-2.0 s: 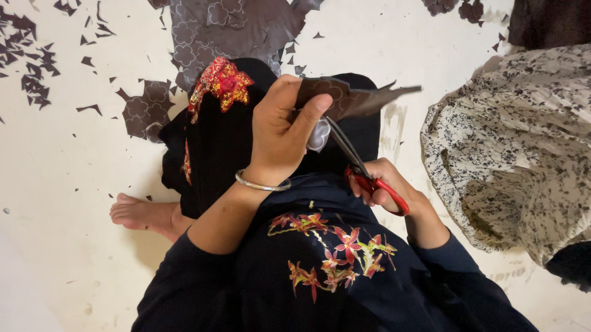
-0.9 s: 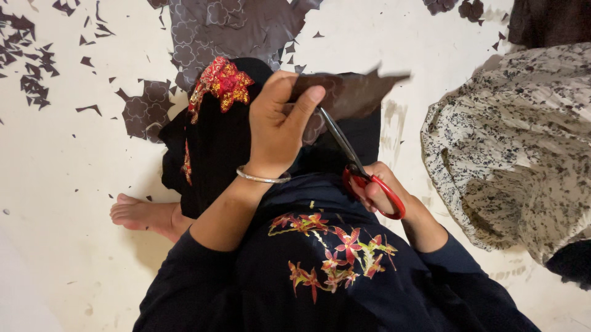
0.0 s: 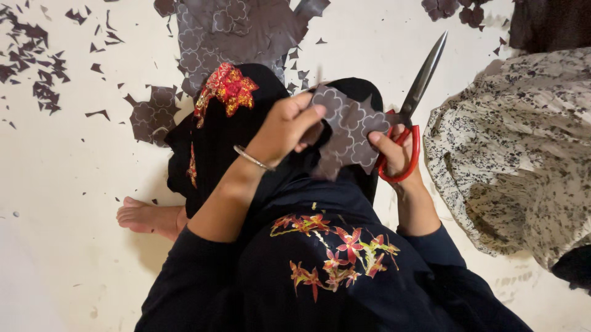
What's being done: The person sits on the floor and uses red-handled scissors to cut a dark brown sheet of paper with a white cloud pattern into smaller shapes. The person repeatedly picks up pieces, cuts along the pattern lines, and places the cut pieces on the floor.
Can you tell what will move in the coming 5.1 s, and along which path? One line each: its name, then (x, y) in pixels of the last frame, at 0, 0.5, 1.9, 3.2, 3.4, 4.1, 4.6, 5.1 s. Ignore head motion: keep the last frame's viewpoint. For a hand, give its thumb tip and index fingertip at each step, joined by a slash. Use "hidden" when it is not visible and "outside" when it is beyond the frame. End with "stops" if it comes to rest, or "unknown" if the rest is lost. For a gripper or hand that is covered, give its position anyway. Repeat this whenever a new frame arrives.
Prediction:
red-handled scissors: (404, 118) (420, 120) (419, 93) (327, 107) (331, 104) (333, 104) (335, 102) (354, 113)
brown cloud-patterned sheet: (349, 129) (365, 125) (344, 95) (276, 79) (281, 76) (283, 77) (283, 73) (293, 56)
small brown flower cutout: (311, 133) hidden (236, 10) stops
left hand: (319, 108)/(325, 114) (248, 22)/(241, 7) (368, 152)/(368, 135) (310, 65)/(307, 52) (316, 66)/(317, 56) (319, 66)/(317, 56) (319, 67)/(324, 68) (319, 75)/(324, 76)
right hand: (377, 135)/(373, 129) (391, 131)/(404, 143) (389, 113)/(383, 119) (326, 118)/(313, 133) (334, 116)/(312, 130) (336, 115)/(312, 125) (346, 114)/(316, 129) (352, 125)/(332, 125)

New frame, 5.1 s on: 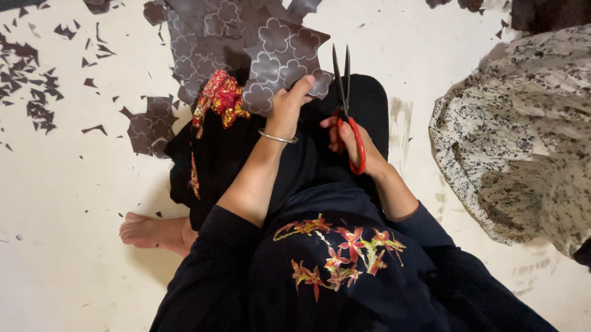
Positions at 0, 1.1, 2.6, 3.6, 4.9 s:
red-handled scissors: (345, 113) (342, 119) (362, 117) (359, 128) (353, 125)
brown cloud-patterned sheet: (282, 60) (291, 54) (298, 45) (340, 60) (352, 55)
left hand: (308, 77)/(313, 77) (317, 76)/(322, 75) (309, 79)/(296, 62) (322, 101)/(328, 48) (335, 101)/(336, 53)
right hand: (343, 125)/(324, 125) (351, 138)/(335, 146) (365, 133)/(352, 140) (365, 151)/(353, 149) (371, 143)/(341, 145)

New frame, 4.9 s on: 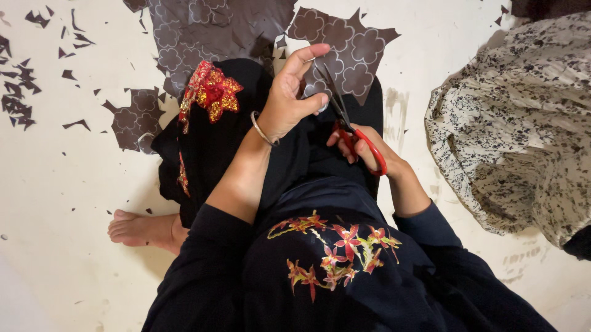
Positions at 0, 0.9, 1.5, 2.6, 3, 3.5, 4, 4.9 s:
red-handled scissors: (345, 124) (350, 124) (356, 123) (370, 130) (370, 133) (369, 129) (345, 122) (352, 138)
brown cloud-patterned sheet: (344, 51) (348, 52) (352, 56) (363, 79) (365, 85) (359, 77) (341, 57) (361, 86)
left hand: (326, 99)/(327, 49) (325, 100)/(328, 48) (326, 105)/(333, 53) (325, 124)/(345, 77) (325, 128)/(349, 84) (324, 118)/(341, 76) (318, 88)/(320, 56) (315, 124)/(341, 86)
right hand: (363, 144)/(333, 143) (370, 143)/(357, 149) (375, 142)/(367, 147) (385, 150)/(384, 152) (381, 151)/(385, 155) (374, 144)/(384, 153) (347, 140)/(349, 149) (382, 151)/(345, 156)

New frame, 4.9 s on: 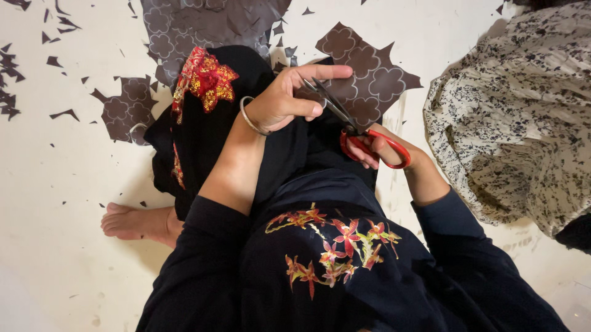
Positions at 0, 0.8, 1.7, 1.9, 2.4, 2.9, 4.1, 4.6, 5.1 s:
red-handled scissors: (356, 128) (358, 129) (359, 94) (369, 73) (355, 85) (346, 91) (348, 89) (363, 72) (365, 67)
brown cloud-patterned sheet: (368, 74) (366, 80) (303, 42) (291, 34) stops
small brown flower cutout: hidden hidden (322, 75) (328, 81) (319, 68) (316, 69) (312, 69) (237, 10) (214, 5)
left hand: (319, 113)/(347, 73) (320, 114)/(350, 75) (327, 87)/(321, 45) (330, 86)/(330, 66) (321, 64)/(323, 59) (320, 62)/(319, 64) (315, 61)/(316, 63) (237, 10)/outside outside
right hand: (388, 142)/(347, 148) (391, 144)/(351, 151) (346, 112)/(340, 113) (343, 94)/(343, 93) (344, 103)/(335, 100) (339, 116)/(335, 108) (364, 100)/(345, 121) (392, 68)/(354, 105) (394, 62)/(352, 99)

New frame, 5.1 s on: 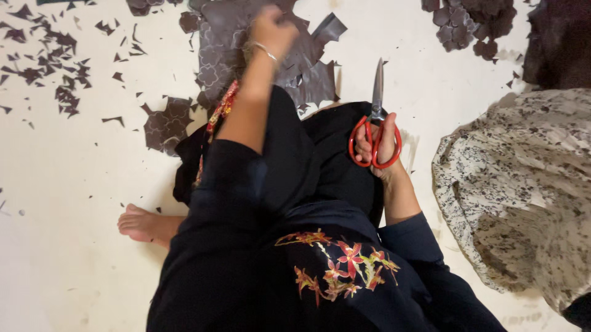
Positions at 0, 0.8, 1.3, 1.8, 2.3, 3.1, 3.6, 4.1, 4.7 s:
red-handled scissors: (376, 114) (363, 119) (393, 123) (397, 130) (379, 144) (352, 153) (375, 143) (363, 159) (354, 165)
brown cloud-patterned sheet: (315, 83) (313, 94) (358, 120) (346, 132) (322, 106) (321, 97) (347, 96) (322, 82) (330, 80)
small brown flower cutout: (265, 55) (238, 45) (238, 45) (238, 45) (238, 45) (238, 45) (238, 45) (238, 45) hidden
left hand: (306, 16)/outside (302, 90)/(301, 80) (339, 129)/(338, 130) (331, 145)/(334, 142) (317, 128)/(316, 123) (327, 129)/(324, 121) (320, 118)/(323, 93) (301, 104)/(293, 81) (319, 115)/(312, 81)
right hand: (399, 113)/(362, 138) (364, 120)/(346, 139) (384, 133)/(355, 127) (367, 153)/(364, 146) (369, 159)/(357, 149) (345, 168)/(331, 155) (364, 154)/(350, 149) (354, 175)/(348, 169) (349, 185)/(344, 178)

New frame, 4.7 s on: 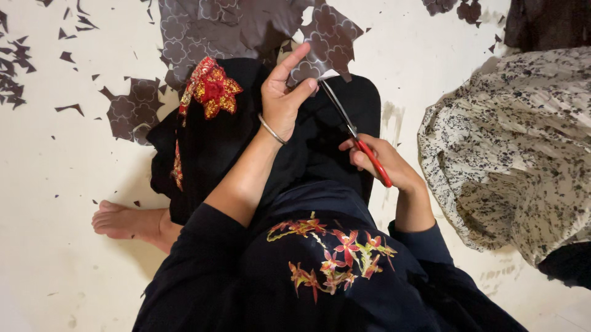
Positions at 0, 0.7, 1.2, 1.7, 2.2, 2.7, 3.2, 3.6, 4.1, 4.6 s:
red-handled scissors: (355, 135) (354, 126) (350, 126) (351, 127) (354, 128) (354, 128) (355, 128) (356, 128) (364, 119) (345, 120)
brown cloud-patterned sheet: (328, 44) (350, 68) (357, 76) (358, 73) (359, 73) (359, 74) (359, 72) (355, 72) (307, 42) (307, 42)
left hand: (317, 84)/(308, 47) (333, 103)/(323, 45) (334, 101)/(331, 53) (334, 100)/(330, 51) (334, 102)/(332, 52) (333, 102)/(331, 53) (332, 101)/(330, 51) (328, 101)/(329, 52) (327, 89)/(323, 54) (327, 86)/(321, 54)
right hand: (351, 155)/(344, 149) (364, 148)/(339, 143) (364, 151)/(337, 146) (370, 149)/(341, 150) (372, 149)/(349, 154) (371, 147)/(352, 157) (370, 141)/(354, 158) (371, 139)/(356, 160) (368, 135)/(346, 134) (346, 135)/(330, 136)

